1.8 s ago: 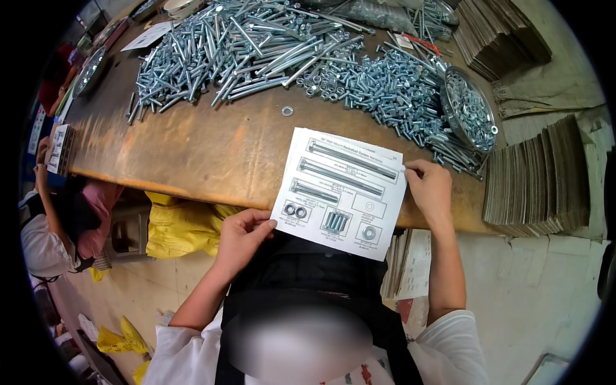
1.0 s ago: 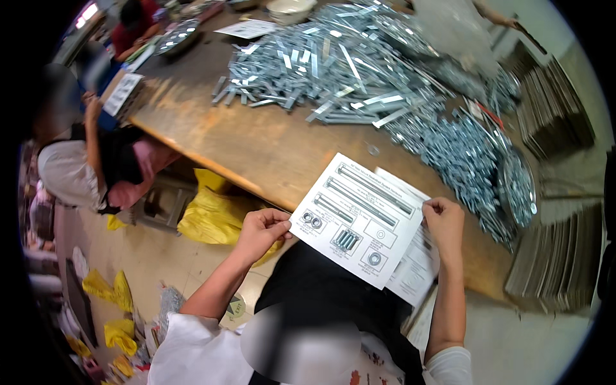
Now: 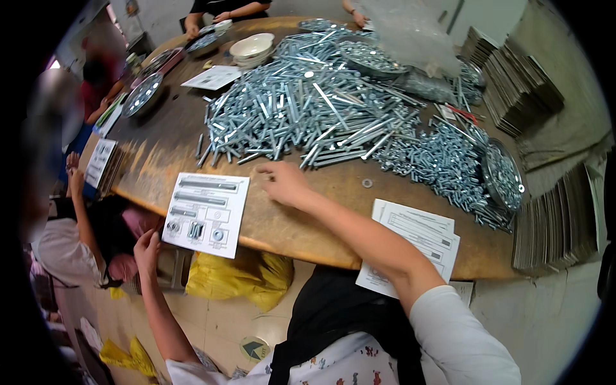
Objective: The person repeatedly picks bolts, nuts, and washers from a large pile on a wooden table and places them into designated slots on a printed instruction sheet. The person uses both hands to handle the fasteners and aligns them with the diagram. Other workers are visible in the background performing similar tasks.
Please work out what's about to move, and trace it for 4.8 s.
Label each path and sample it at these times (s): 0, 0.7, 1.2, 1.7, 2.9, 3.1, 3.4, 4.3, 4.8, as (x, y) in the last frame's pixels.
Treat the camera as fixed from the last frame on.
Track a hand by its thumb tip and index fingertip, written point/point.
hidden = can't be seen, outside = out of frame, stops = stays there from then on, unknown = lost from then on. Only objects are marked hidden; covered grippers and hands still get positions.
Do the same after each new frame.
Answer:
medium-length steel bolt: hidden (342, 162) (404, 207) (402, 218) (403, 232) stops
short steel bolt: hidden hidden hidden hidden hidden (249, 158) (411, 248) (385, 246) (390, 248)
left hand: (154, 235)/(156, 230) (404, 293)/(417, 264) (399, 278)/(405, 267) (375, 220)/(376, 207) (278, 158)/(268, 156) (268, 157)/(266, 156) (405, 275)/(404, 273) (367, 254)/(368, 243) (389, 176)/(387, 173)
right hand: (266, 179)/(261, 171) (371, 162)/(368, 157) (415, 216)/(408, 204) (421, 222)/(426, 205) (449, 237)/(450, 226) (460, 233)/(458, 226) (411, 244)/(399, 239) (399, 254)/(400, 247) (400, 175)/(403, 175)

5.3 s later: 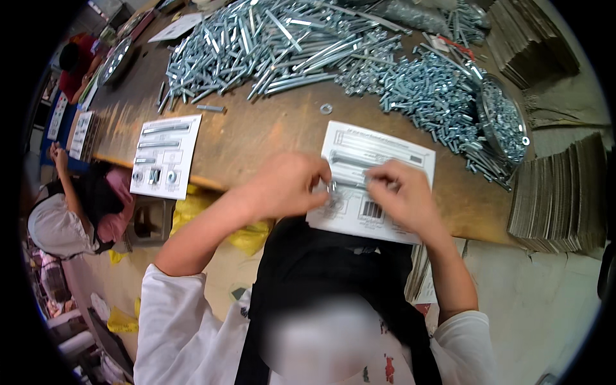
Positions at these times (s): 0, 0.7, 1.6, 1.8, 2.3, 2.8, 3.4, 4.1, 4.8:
steel hex nut: (331, 188) (326, 204) stops
bunch of small steel screws: hidden hidden (435, 133) (422, 139) (373, 209) (366, 209) (366, 209) (371, 211) (371, 211)
small steel screw: hidden hidden (453, 154) (450, 162) hidden hidden (430, 207) (423, 201) (411, 191)
left hand: (325, 192)/(322, 178) (326, 213)/(318, 199) (421, 138)/(425, 138) (418, 142)/(422, 134) (369, 224)/(367, 215) (364, 224)/(361, 215) (367, 224)/(364, 216) (395, 193)/(393, 180) (388, 177)/(382, 170)
right hand: (370, 181)/(368, 176) (343, 212)/(343, 197) (450, 156)/(452, 156) (451, 161)/(453, 159) (432, 199)/(430, 190) (442, 195)/(440, 183) (432, 209)/(435, 199) (459, 177)/(463, 168) (417, 196)/(419, 185)

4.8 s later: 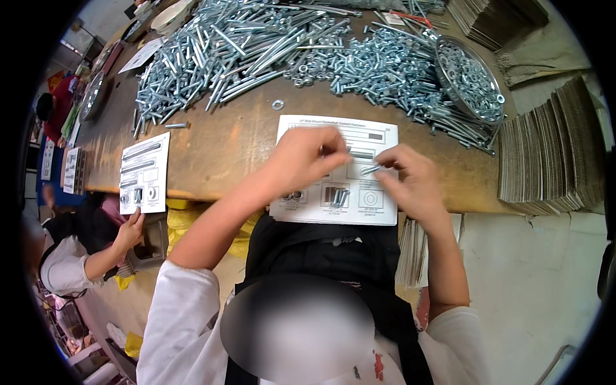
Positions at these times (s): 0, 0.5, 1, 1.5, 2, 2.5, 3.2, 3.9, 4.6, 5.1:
small steel screw: (371, 169) (344, 198) stops
long steel bolt: hidden hidden hidden hidden (465, 152) (376, 132) (335, 133) stops
left hand: (345, 159)/(339, 154) (333, 213)/(329, 195) (333, 210)/(333, 186) (324, 211)/(327, 183) (295, 184)/(296, 167) (274, 131)/(278, 122) (294, 141)/(296, 131) (271, 133)/(274, 122) (357, 126)/(363, 121) (391, 148)/(397, 144)
right hand: (381, 174)/(381, 162) (355, 197)/(351, 187) (347, 191)/(345, 185) (434, 153)/(433, 145) (487, 172)/(490, 156) (340, 142)/(339, 134) (384, 148)/(383, 136) (472, 93)/(476, 95) (479, 89)/(478, 90) (470, 86)/(474, 87)

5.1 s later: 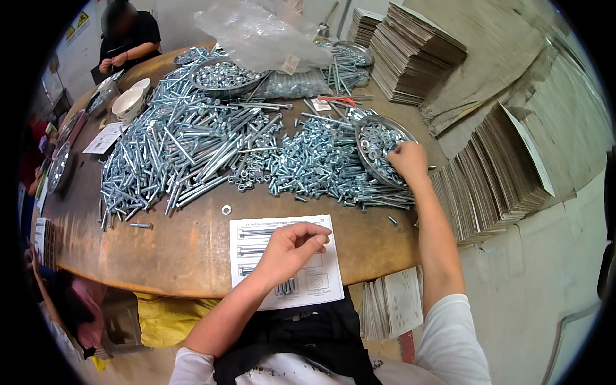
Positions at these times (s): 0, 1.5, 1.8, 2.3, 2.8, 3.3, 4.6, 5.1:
printed hardware diagram sheet: (286, 262) (286, 262) (286, 262) (286, 262) (284, 263) (222, 269) (137, 278) (137, 278)
medium-length steel bolt: (269, 250) (269, 250) (269, 250) (269, 250) (279, 252) (215, 257) (132, 264) (132, 264)
short steel bolt: (258, 269) (258, 269) (258, 269) (258, 269) (262, 270) (202, 277) (125, 279) (125, 279)
steel hex nut: (245, 290) (245, 290) (245, 290) (245, 290) (246, 290) (189, 297) (116, 297) (116, 297)
steel hex nut: (255, 289) (255, 289) (255, 289) (255, 289) (257, 291) (199, 296) (121, 296) (121, 296)
bunch of small steel screws: (286, 286) (286, 286) (286, 286) (286, 286) (289, 290) (229, 293) (146, 289) (147, 291)
small steel screw: (292, 286) (292, 286) (292, 286) (292, 286) (295, 290) (238, 292) hidden (151, 290)
long steel bolt: (274, 232) (274, 232) (274, 232) (274, 232) (284, 235) (215, 238) (130, 251) (130, 251)
steel washers: (390, 157) (330, 266) (327, 292) (321, 279) (321, 290) (257, 291) hidden (167, 290)
left hand: (322, 239)/(328, 233) (320, 257)/(338, 251) (317, 297)/(339, 294) (230, 293)/(232, 290) (237, 305)/(239, 303) (183, 308)/(185, 305) (149, 299)/(132, 284) (172, 313)/(183, 314)
right hand: (392, 155)/(396, 154) (332, 271)/(329, 249) (325, 297)/(328, 286) (340, 222)/(336, 212) (339, 223)/(338, 220) (270, 217)/(270, 219) (149, 284)/(149, 281) (185, 285)/(170, 261)

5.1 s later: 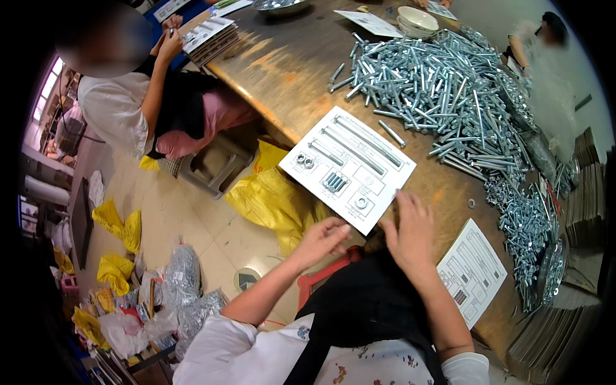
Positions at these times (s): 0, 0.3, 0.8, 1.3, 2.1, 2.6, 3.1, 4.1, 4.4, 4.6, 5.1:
printed hardware diagram sheet: (347, 168) (339, 156) (312, 121) stops
printed hardware diagram sheet: (471, 272) (471, 272) (471, 272) (471, 272) (471, 272) (471, 272) (471, 272) (455, 274) (460, 274) stops
medium-length steel bolt: (353, 151) (343, 137) (313, 106) stops
short steel bolt: (326, 153) (316, 138) (290, 106) (296, 107) stops
steel hex nut: (300, 159) (290, 145) (266, 111) stops
steel hex nut: (309, 165) (299, 151) (273, 116) stops
bunch of small steel screws: (335, 183) (321, 169) (290, 130) stops
small steel screw: (341, 187) (327, 172) (299, 132) (309, 133) hidden hidden hidden hidden hidden hidden hidden
long steel bolt: (368, 141) (358, 132) (329, 99) stops
steel washers: (361, 203) (349, 188) (311, 146) stops
medium-length steel bolt: hidden hidden (465, 169) (451, 174) (470, 260) (473, 265) stops
short steel bolt: (392, 133) (392, 133) (392, 133) (392, 133) (392, 133) (392, 133) (453, 217) (458, 270) stops
long steel bolt: (533, 317) (533, 317) (533, 317) (533, 317) (533, 317) (533, 317) (533, 317) (533, 317) (527, 316) (538, 314) (500, 249)
left hand: (345, 226)/(348, 233) (337, 205)/(342, 212) (292, 160)/(296, 166) (381, 209)/(382, 214) (450, 251)/(455, 240) (443, 239)/(450, 230) (441, 216)/(445, 207) (425, 254)/(432, 243) (446, 241)/(447, 240) (444, 224)/(445, 221) (462, 234)/(465, 229)
right hand: (390, 220)/(402, 192) (368, 210)/(381, 175) (335, 173)/(341, 136) (462, 177)/(460, 174) (471, 272)/(477, 264) (480, 293)/(490, 283) (493, 291)/(496, 285) (495, 287)/(501, 282) (517, 318)/(522, 320) (529, 310)/(528, 307) (482, 240)/(480, 233)

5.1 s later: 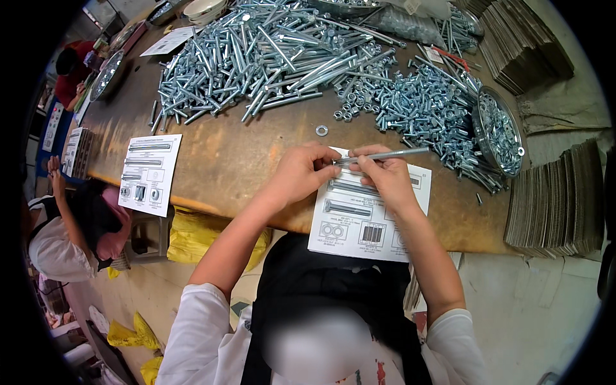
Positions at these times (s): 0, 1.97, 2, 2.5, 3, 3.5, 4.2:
long steel bolt: (381, 156) (373, 170) stops
steel hex nut: hidden (371, 232) (374, 238) (325, 247) (283, 147) (315, 105) (305, 112)
pair of steel hex nuts: hidden (343, 107) (345, 109) (363, 227) (329, 231) (334, 230) (334, 230)
small steel screw: (479, 199) (479, 199) (479, 199) (479, 199) (479, 199) (479, 199) (424, 211)
left hand: (332, 167)/(335, 159) (363, 233)/(363, 218) (366, 245)/(367, 231) (318, 255)/(320, 241) (291, 149)/(285, 134) (317, 106)/(314, 96) (389, 187)/(387, 179)
right hand: (359, 159)/(354, 152) (344, 111)/(349, 107) (345, 112)/(350, 108) (362, 232)/(365, 223) (330, 236)/(333, 227) (432, 188)/(437, 177) (425, 215)/(426, 206)

